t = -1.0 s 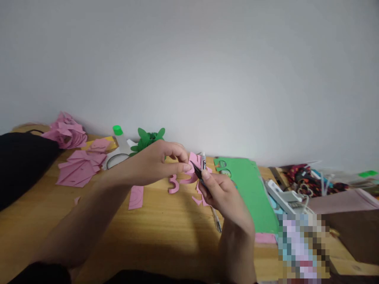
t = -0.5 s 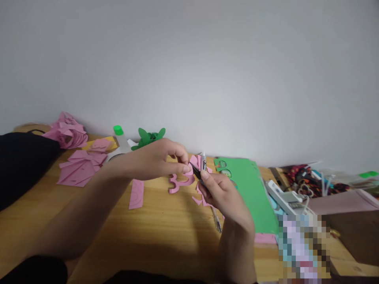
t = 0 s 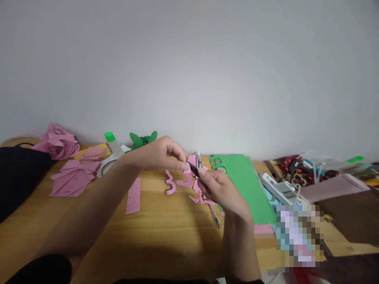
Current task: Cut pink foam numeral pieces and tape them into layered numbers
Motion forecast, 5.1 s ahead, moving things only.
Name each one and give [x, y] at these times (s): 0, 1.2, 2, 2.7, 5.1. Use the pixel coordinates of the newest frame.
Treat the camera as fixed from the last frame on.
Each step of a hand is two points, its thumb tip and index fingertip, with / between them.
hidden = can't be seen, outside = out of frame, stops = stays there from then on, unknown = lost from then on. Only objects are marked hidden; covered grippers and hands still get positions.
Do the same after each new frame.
black thread snips: [197, 174] hidden [225, 178] [180, 178] hidden
pink cut-out numeral 3: [187, 178] [206, 178] [200, 178] [169, 182] [169, 183]
pile of small pink offcuts: [201, 189] [205, 188] [208, 186] [212, 187] [212, 187]
left hand: [187, 169]/[178, 174] [211, 176]/[209, 175] [203, 174]/[201, 171] [168, 183]/[171, 185] [145, 185]/[156, 187]

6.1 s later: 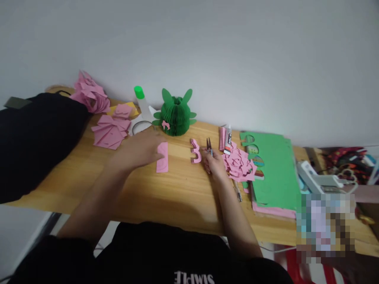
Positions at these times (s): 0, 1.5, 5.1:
black thread snips: [210, 148] [222, 144] [243, 132]
pink strip with drawn numeral outline: [162, 158] [180, 146] hidden
right hand: [201, 148]/[202, 150] [214, 143]/[208, 148] [251, 129]/[231, 152]

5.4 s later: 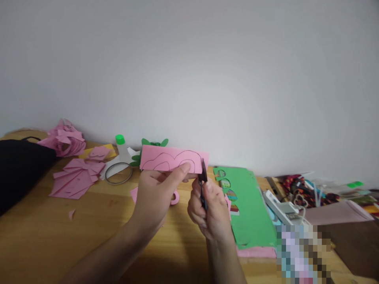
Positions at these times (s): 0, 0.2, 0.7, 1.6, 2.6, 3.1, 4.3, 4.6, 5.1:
pink strip with drawn numeral outline: hidden [175, 162] [180, 162] [180, 154] [183, 153] [185, 155] [189, 156] [189, 158] [192, 161]
right hand: [207, 180]/[199, 198] [210, 180]/[200, 198] [214, 180]/[201, 200] [214, 188]/[203, 206] [210, 186]/[202, 205] [210, 187]/[202, 206] [207, 192]/[199, 210] [206, 191]/[200, 212] [206, 192]/[202, 211]

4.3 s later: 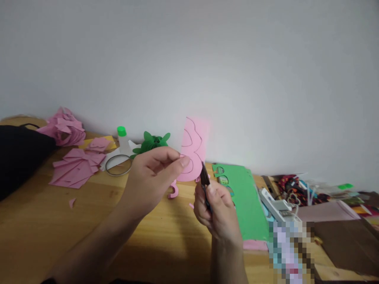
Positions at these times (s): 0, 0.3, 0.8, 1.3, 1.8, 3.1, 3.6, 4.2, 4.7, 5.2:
black thread snips: [205, 181] [205, 182] [205, 182] [204, 182] [205, 183] [205, 187] [219, 178] [231, 167] [210, 187] [214, 182]
pink strip with drawn numeral outline: [193, 150] [193, 151] [196, 154] [198, 155] [199, 160] [202, 163] [195, 150] [195, 169] [193, 160] [200, 172]
left hand: [185, 159]/[182, 169] [185, 161]/[181, 172] [188, 165]/[182, 177] [187, 163]/[185, 175] [188, 170]/[183, 182] [188, 170]/[184, 180] [183, 157]/[183, 165] [193, 168]/[189, 175] [195, 163]/[186, 170] [201, 172]/[195, 180]
right hand: [209, 185]/[200, 202] [208, 184]/[202, 204] [209, 185]/[203, 203] [208, 185]/[203, 205] [209, 186]/[202, 205] [207, 189]/[203, 210] [225, 180]/[210, 195] [215, 171]/[214, 176] [215, 185]/[197, 202] [213, 183]/[204, 207]

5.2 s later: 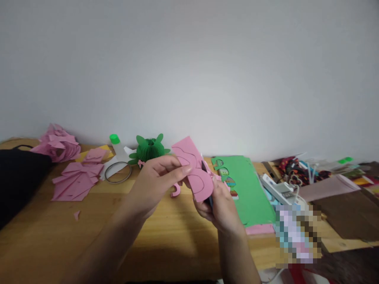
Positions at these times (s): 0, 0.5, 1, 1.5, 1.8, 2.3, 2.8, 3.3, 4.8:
black thread snips: [208, 175] [204, 171] [204, 188] [203, 189] [202, 189] [201, 188] [200, 187] [201, 190] [202, 171]
pink strip with drawn numeral outline: [192, 167] [197, 172] [198, 172] [197, 171] [195, 171] [194, 170] [194, 170] [194, 170] [194, 175]
left hand: [193, 167]/[189, 176] [197, 174]/[192, 188] [197, 173]/[196, 200] [195, 172]/[196, 195] [194, 171]/[196, 196] [193, 170]/[192, 196] [192, 171]/[185, 198] [190, 170]/[185, 191] [189, 171]/[189, 188]
right hand: [206, 176]/[201, 201] [201, 173]/[198, 196] [205, 177]/[197, 199] [199, 177]/[196, 200] stops

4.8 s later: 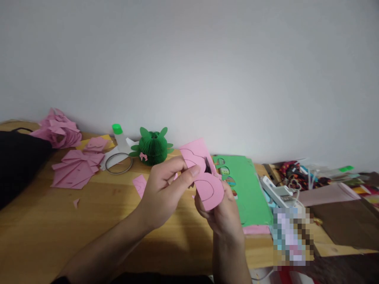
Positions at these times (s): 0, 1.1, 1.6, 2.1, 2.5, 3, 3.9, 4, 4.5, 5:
black thread snips: [208, 169] [207, 177] [207, 179] [208, 180] [208, 179] [207, 181] [206, 183] [206, 183] [206, 185] [204, 186]
pink strip with drawn numeral outline: [201, 173] [198, 175] [195, 178] [195, 180] [195, 180] [194, 182] [191, 185] [191, 185] [190, 188] [187, 188]
left hand: [196, 168]/[195, 186] [193, 165]/[190, 187] [193, 166]/[188, 186] [194, 169]/[191, 187] [194, 169]/[191, 186] [195, 169]/[187, 190] [194, 171]/[186, 189] [194, 171]/[186, 189] [194, 174]/[180, 191] [192, 170]/[172, 186]
right hand: [206, 176]/[204, 198] [211, 178]/[207, 204] [212, 181]/[208, 207] [212, 181]/[209, 207] [212, 180]/[209, 207] [212, 181]/[209, 207] [211, 182]/[209, 210] [211, 182]/[209, 210] [210, 182]/[208, 211] [209, 184]/[207, 213]

